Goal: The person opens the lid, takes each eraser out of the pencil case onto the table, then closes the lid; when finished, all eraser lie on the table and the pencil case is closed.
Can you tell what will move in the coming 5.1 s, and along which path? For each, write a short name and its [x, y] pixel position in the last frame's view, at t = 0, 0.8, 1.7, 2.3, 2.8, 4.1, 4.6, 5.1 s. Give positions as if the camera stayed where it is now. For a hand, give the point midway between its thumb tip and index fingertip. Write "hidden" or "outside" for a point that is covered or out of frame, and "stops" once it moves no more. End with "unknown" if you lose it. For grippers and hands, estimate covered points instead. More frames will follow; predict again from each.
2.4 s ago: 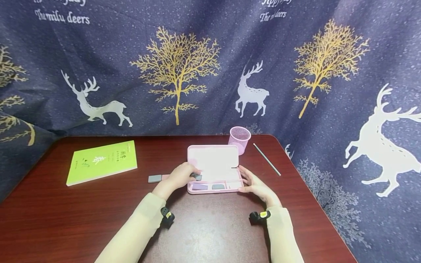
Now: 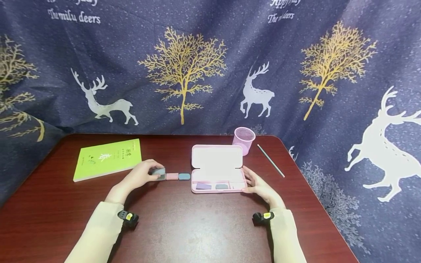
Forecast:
gray-green rectangular eraser: [159, 172] [146, 177] stops
left hand: [160, 172] [148, 178] [148, 178] [155, 171] [179, 170] [236, 182] [240, 186] [241, 187]

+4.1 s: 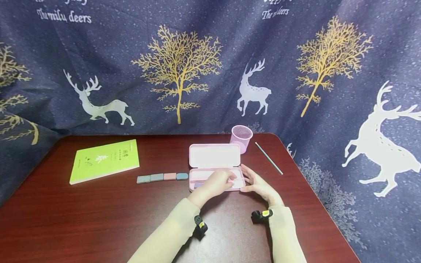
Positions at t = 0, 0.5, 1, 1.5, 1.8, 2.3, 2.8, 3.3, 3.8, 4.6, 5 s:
small white eraser: [236, 185] hidden hidden hidden hidden hidden [236, 183] [226, 180] [200, 177] [183, 184] [185, 186]
left hand: [234, 181] [238, 184] [239, 185] [239, 183] [239, 183] [238, 184] [239, 185] [225, 181] [199, 177] [182, 186] [184, 186]

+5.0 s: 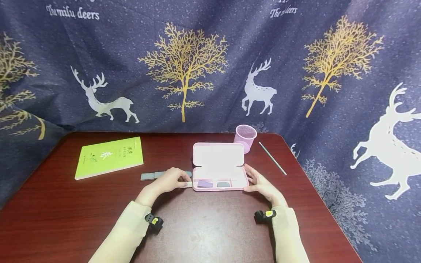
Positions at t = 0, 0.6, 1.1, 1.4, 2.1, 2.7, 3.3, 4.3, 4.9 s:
left hand: [188, 185] [186, 185] [185, 184] [185, 184] [201, 177] [221, 183] [226, 184] stops

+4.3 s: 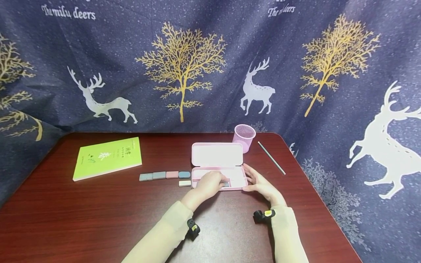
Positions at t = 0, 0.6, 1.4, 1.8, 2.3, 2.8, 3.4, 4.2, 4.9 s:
gray rounded eraser: [226, 184] [225, 184] [225, 184] [223, 182] [211, 177] [191, 176] [174, 181] stops
left hand: [226, 184] [226, 183] [225, 183] [224, 182] [211, 177] [190, 175] [174, 180] stops

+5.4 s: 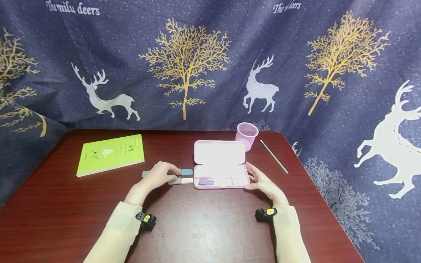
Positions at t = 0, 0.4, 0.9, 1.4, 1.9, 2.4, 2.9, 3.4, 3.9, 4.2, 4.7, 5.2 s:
purple eraser: [206, 182] [206, 182] [206, 182] [206, 182] [210, 182] [210, 182] [210, 183] [210, 183] [210, 183] [210, 183] [209, 180] [195, 176]
left hand: [177, 175] [184, 173] [201, 177] [208, 181] [209, 181] [209, 182] [209, 182] [209, 182] [209, 182] [209, 182] [209, 181] [195, 175]

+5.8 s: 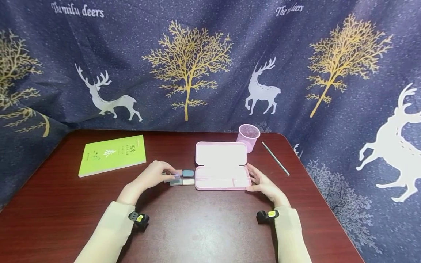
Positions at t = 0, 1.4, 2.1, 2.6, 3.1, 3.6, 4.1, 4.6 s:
purple eraser: [174, 178] [162, 182] [163, 182] [163, 182] [163, 182] [163, 182] [163, 182] hidden
left hand: [175, 176] [164, 181] [164, 181] [164, 181] [164, 179] [166, 178] [179, 157] [191, 149]

